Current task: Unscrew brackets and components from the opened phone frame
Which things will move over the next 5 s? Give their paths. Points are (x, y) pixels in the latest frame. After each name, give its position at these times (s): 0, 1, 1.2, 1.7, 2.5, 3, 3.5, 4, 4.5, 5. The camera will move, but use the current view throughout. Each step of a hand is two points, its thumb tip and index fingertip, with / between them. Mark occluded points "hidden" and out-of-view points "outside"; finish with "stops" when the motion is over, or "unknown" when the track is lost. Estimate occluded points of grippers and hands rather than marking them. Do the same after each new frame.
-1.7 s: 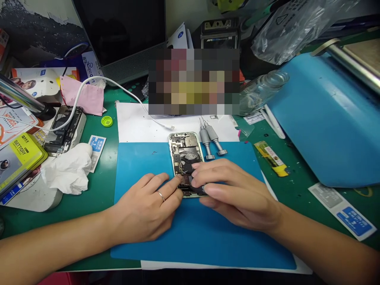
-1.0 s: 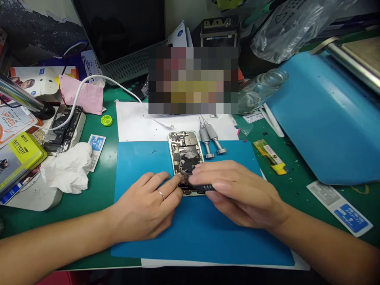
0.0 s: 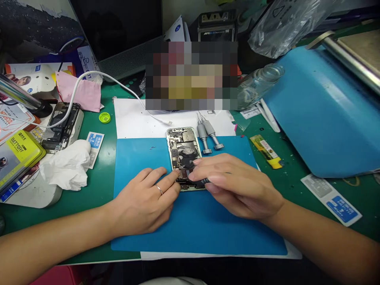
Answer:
black precision screwdriver: (202, 183) (206, 178) (206, 181) (204, 180) (203, 179) (203, 182) (199, 182) (204, 179) (206, 179) (222, 174)
right hand: (209, 185)/(208, 175) (206, 182)/(205, 170) (206, 185)/(208, 171) (202, 184)/(201, 174) (202, 183)/(200, 175) (204, 186)/(202, 177) (203, 186)/(201, 179) (201, 183)/(205, 171) (201, 182)/(217, 169) (208, 179)/(259, 155)

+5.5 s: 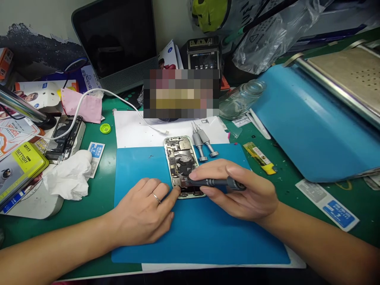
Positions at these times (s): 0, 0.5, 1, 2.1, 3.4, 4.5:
right hand: (203, 187)/(233, 167) (204, 186)/(235, 165) (204, 184)/(241, 163) (205, 182)/(239, 162) stops

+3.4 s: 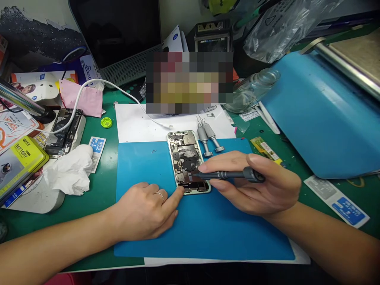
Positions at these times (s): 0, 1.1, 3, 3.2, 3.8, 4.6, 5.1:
black precision screwdriver: (229, 174) (229, 174) (256, 156) (254, 161) (254, 171) (137, 193) (105, 181)
left hand: (177, 211)/(182, 189) (177, 211)/(182, 190) (181, 226)/(179, 219) (178, 211)/(177, 206) (152, 155)/(153, 149) (138, 134)/(138, 138) (144, 142)/(141, 139)
right hand: (210, 178)/(255, 155) (212, 179)/(252, 156) (224, 162)/(259, 134) (221, 168)/(260, 143) (218, 173)/(273, 145) (140, 210)/(133, 207) (156, 195)/(145, 191)

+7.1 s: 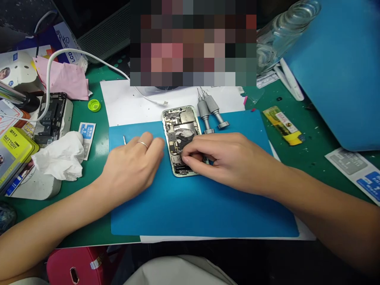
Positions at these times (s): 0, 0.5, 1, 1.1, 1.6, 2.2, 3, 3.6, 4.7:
left hand: (159, 152)/(154, 154) (172, 167)/(166, 170) (177, 166)/(173, 166) (177, 165)/(173, 166) (176, 164)/(171, 167) (177, 164)/(175, 163) (176, 158)/(173, 160) (177, 159)/(173, 160) (183, 209)/(174, 205)
right hand: (187, 156)/(187, 163) (185, 160)/(190, 168) (185, 161)/(190, 170) (185, 161)/(191, 170) (185, 160)/(184, 165) (184, 159)/(186, 165) (182, 160)/(187, 164) (183, 158)/(186, 164) (216, 127)/(212, 123)

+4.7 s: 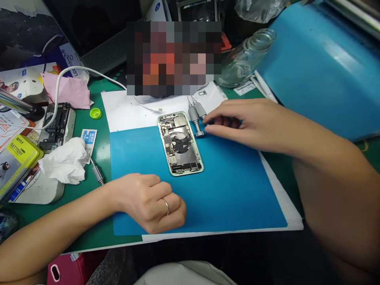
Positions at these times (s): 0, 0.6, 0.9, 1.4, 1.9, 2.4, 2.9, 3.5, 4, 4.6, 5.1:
grey precision screwdriver: (201, 112) (201, 112) (201, 112) (200, 110) (218, 137) (282, 120) (229, 112) (186, 141) (188, 140) (218, 131) (210, 138)
left hand: (180, 205)/(172, 202) (176, 191)/(168, 191) (176, 191)/(166, 190) (174, 181)/(167, 186) (169, 166)/(167, 171) (174, 180)/(164, 183) (175, 190)/(164, 189) (177, 206)/(159, 201) (172, 182)/(158, 189) (170, 163)/(168, 158) (172, 164)/(172, 160)
right hand: (206, 130)/(203, 126) (209, 133)/(200, 129) (210, 131)/(201, 129) (200, 136)/(193, 134) (242, 136)/(233, 142) (365, 89)/(313, 106) (227, 109)/(217, 98) (175, 149)/(178, 137) (176, 150)/(173, 135) (201, 143)/(222, 113) (196, 148)/(211, 120)

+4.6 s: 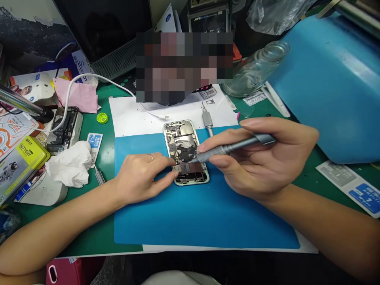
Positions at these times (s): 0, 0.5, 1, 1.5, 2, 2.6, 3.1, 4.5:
grey precision screwdriver: (230, 148) (222, 153) (222, 155) (220, 156) (218, 156) (218, 156) (218, 157) (215, 157)
right hand: (210, 156)/(235, 128) (205, 160)/(223, 135) (202, 162)/(230, 131) (196, 166)/(231, 132) (196, 168)/(228, 134) (195, 168)/(224, 135) (194, 168)/(228, 135) (194, 167)/(221, 136)

